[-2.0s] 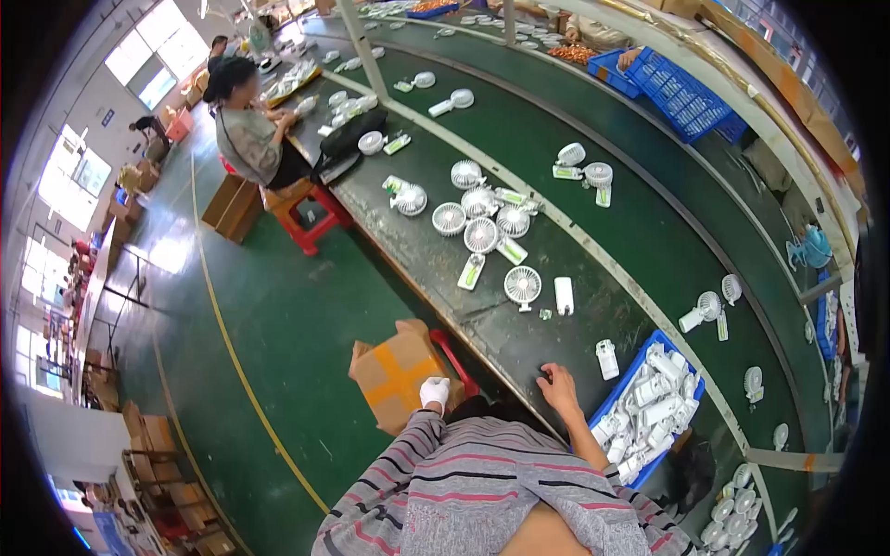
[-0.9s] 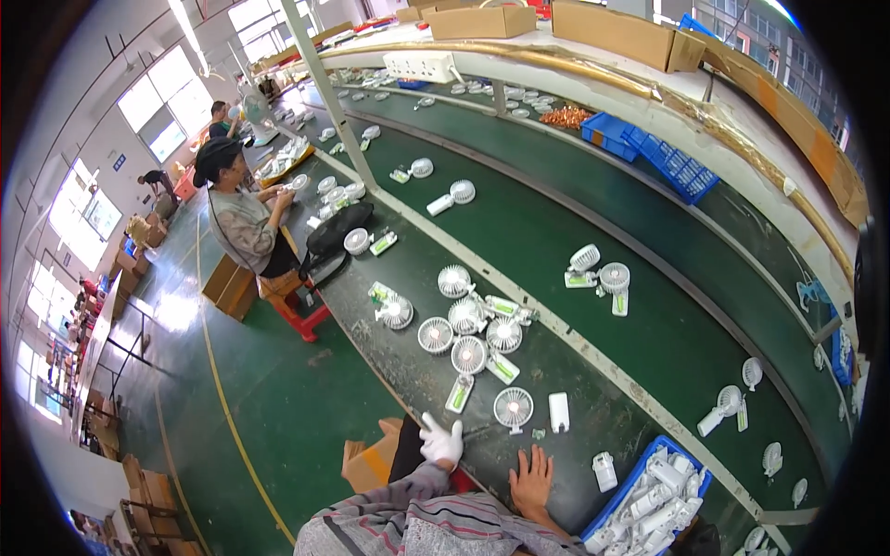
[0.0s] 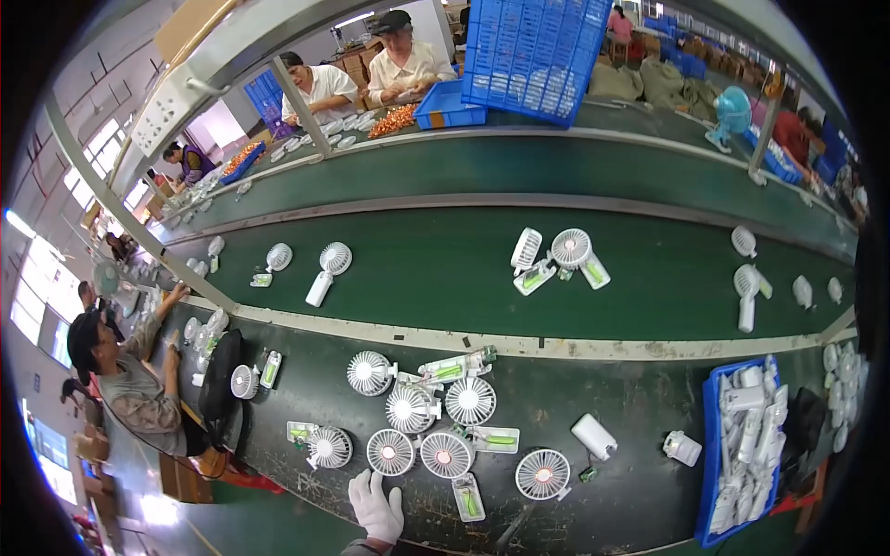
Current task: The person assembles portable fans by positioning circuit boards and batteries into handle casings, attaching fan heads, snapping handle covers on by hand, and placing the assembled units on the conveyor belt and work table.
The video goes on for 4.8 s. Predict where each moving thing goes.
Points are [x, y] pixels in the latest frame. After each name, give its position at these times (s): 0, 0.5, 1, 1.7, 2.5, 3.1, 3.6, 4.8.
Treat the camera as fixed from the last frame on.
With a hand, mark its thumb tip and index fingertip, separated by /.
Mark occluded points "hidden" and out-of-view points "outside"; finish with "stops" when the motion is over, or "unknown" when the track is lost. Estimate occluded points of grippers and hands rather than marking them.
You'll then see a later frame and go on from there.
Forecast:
left hand: [399, 492]/[378, 472] [396, 490]/[381, 470] [403, 490]/[385, 475] [409, 487]/[396, 477] [408, 487]/[395, 479] [397, 474]/[387, 464] stops
right hand: [575, 517]/[575, 510] [523, 540]/[523, 538] [528, 508]/[531, 509] [510, 528]/[509, 523] [531, 515]/[527, 512] [514, 529]/[512, 525] [498, 543]/[501, 538] [487, 541]/[488, 536]

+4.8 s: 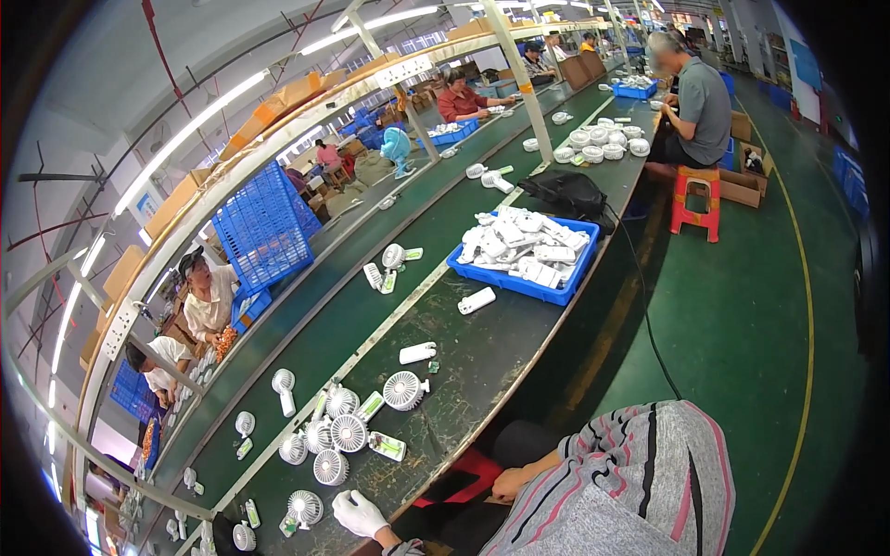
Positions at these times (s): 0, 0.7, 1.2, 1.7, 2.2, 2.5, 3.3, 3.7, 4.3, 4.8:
white portable fan with open battery handle: [375, 277] [375, 277] [375, 277] [375, 277] [375, 277] [375, 277] [384, 242] [356, 238] [385, 325] [369, 362]
left hand: [354, 493]/[351, 496] [353, 495]/[350, 496] [351, 495]/[351, 497] [351, 498]/[350, 497] [354, 502]/[352, 501] [355, 506]/[353, 504] [351, 499]/[347, 495] [402, 444]/[378, 431] [394, 371]/[373, 365] [466, 442]/[467, 429]
right hand: [505, 501]/[504, 498] [487, 499]/[489, 497] [503, 514]/[497, 515] [500, 490]/[484, 496] [455, 396]/[445, 401] [404, 278]/[402, 274] [388, 239]/[395, 237] [367, 224]/[363, 232] [396, 309]/[389, 316] [374, 350]/[367, 358]

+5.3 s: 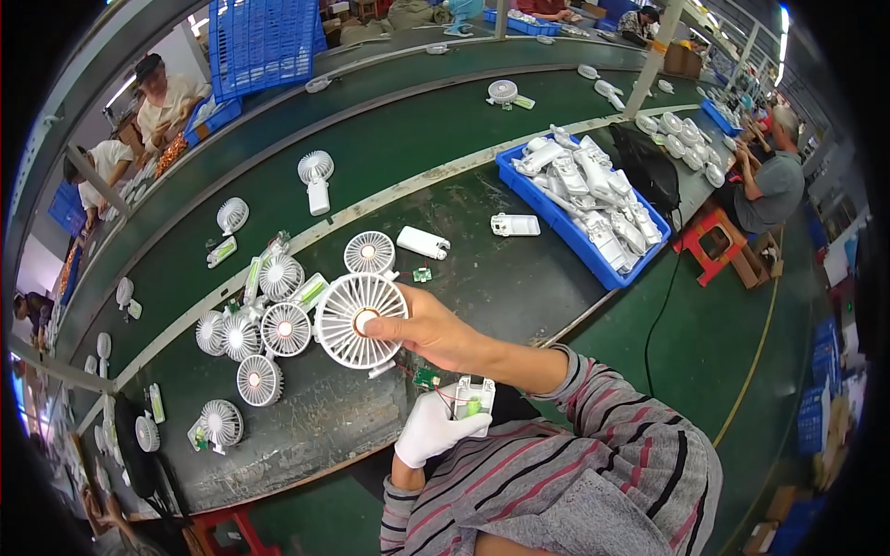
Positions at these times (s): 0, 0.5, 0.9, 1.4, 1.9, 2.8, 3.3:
white portable fan with open battery handle: [364, 325] [405, 308] [392, 338] [374, 356] [342, 381] [348, 376] [341, 384]
left hand: [485, 420]/[483, 399] [398, 393]/[398, 371] [400, 397]/[394, 383] [406, 405]/[403, 387] [359, 397]/[378, 388] [365, 394]/[382, 383] [361, 400]/[374, 389]
right hand: [367, 324]/[351, 298] [405, 313]/[396, 274] [394, 337]/[384, 325] [372, 350]/[368, 341] [455, 428]/[448, 417] [732, 275]/[732, 275] [741, 263]/[742, 264]

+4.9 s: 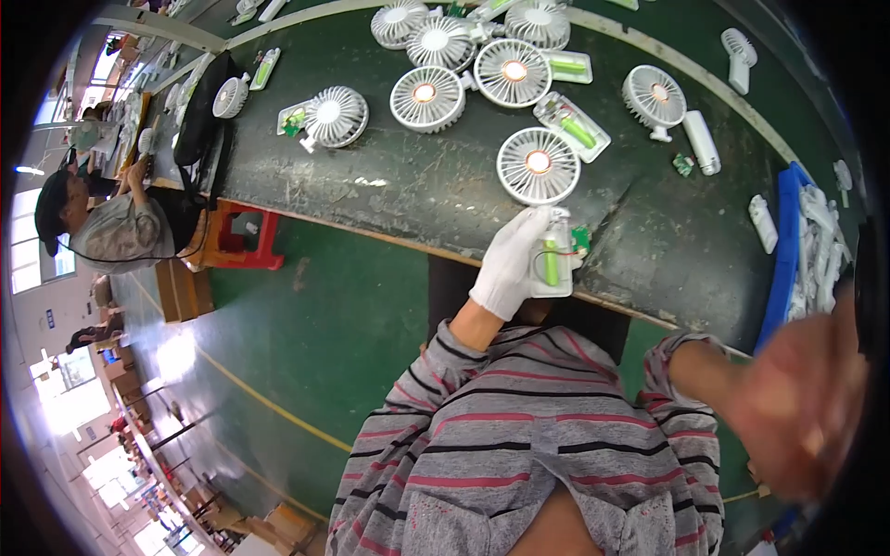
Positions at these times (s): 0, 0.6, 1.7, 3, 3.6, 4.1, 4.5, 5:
white portable fan with open battery handle: [540, 178] [570, 203] [563, 206] [563, 206] [564, 205] [563, 208] [549, 198] [506, 191]
left hand: [542, 211]/[564, 214] [561, 233]/[581, 238] [554, 240]/[575, 236] [556, 240]/[571, 239] [569, 252]/[582, 246] [570, 258]/[580, 253] [554, 230]/[567, 229] [542, 221]/[550, 206]

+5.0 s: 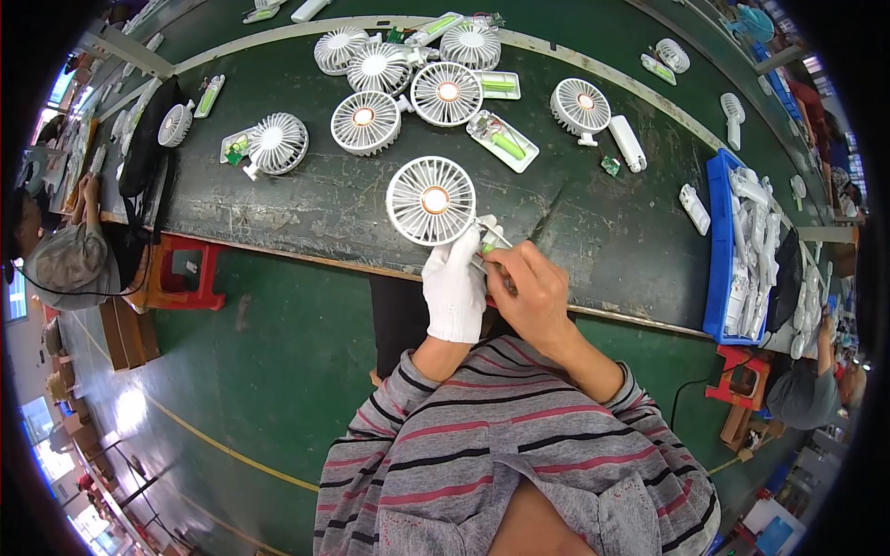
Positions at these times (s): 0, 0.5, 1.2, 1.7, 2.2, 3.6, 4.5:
white portable fan with open battery handle: [435, 208] [472, 220] [563, 185] [573, 183] [576, 185] [591, 214] [591, 219]
white handle cover: hidden hidden hidden hidden [747, 227] [637, 179] [637, 179]
white handle cover: hidden hidden hidden hidden hidden [689, 131] [640, 141]
left hand: [471, 232]/[478, 218] [494, 246]/[483, 231] [584, 219]/[587, 206] [580, 212]/[590, 215] [581, 214]/[591, 217] [597, 233]/[610, 239] [594, 242]/[609, 246]
right hand: [495, 267]/[498, 255] [511, 247]/[515, 244] [609, 230]/[612, 236] [737, 234]/[771, 224] [747, 248]/[752, 215] [701, 152]/[697, 132] [742, 181]/[746, 172]

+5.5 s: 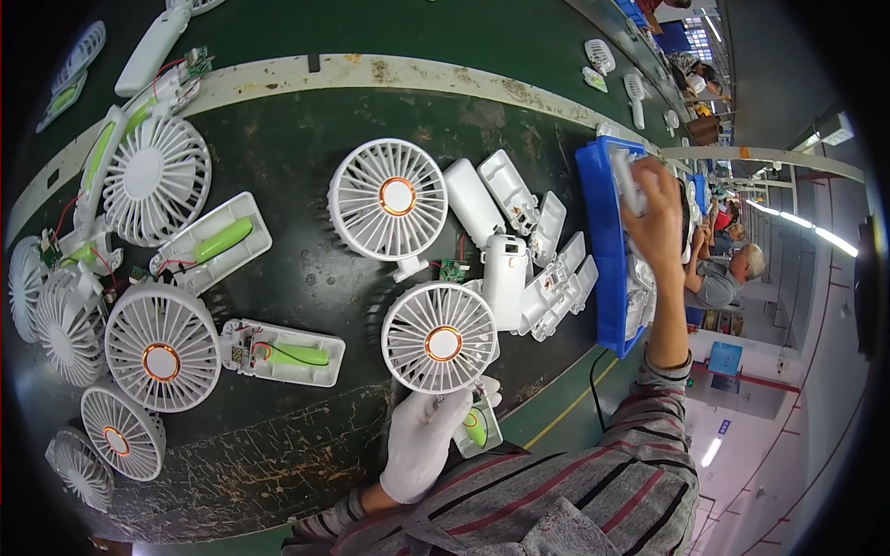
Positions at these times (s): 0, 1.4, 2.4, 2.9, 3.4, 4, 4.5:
white portable fan with open battery handle: [442, 346] [433, 335] [269, 436] [255, 449] [264, 449] [270, 440] [269, 440]
white handle cover: [505, 281] [505, 281] [505, 281] [505, 281] [505, 281] [450, 339] [436, 362]
left hand: [461, 393]/[476, 371] [458, 381]/[470, 357] [304, 458]/[313, 429] [301, 466]/[310, 436] [309, 466]/[320, 440] [311, 459]/[321, 434] [332, 458]/[328, 435]
right hand: [630, 203]/[632, 173] [621, 132]/[623, 127] unknown

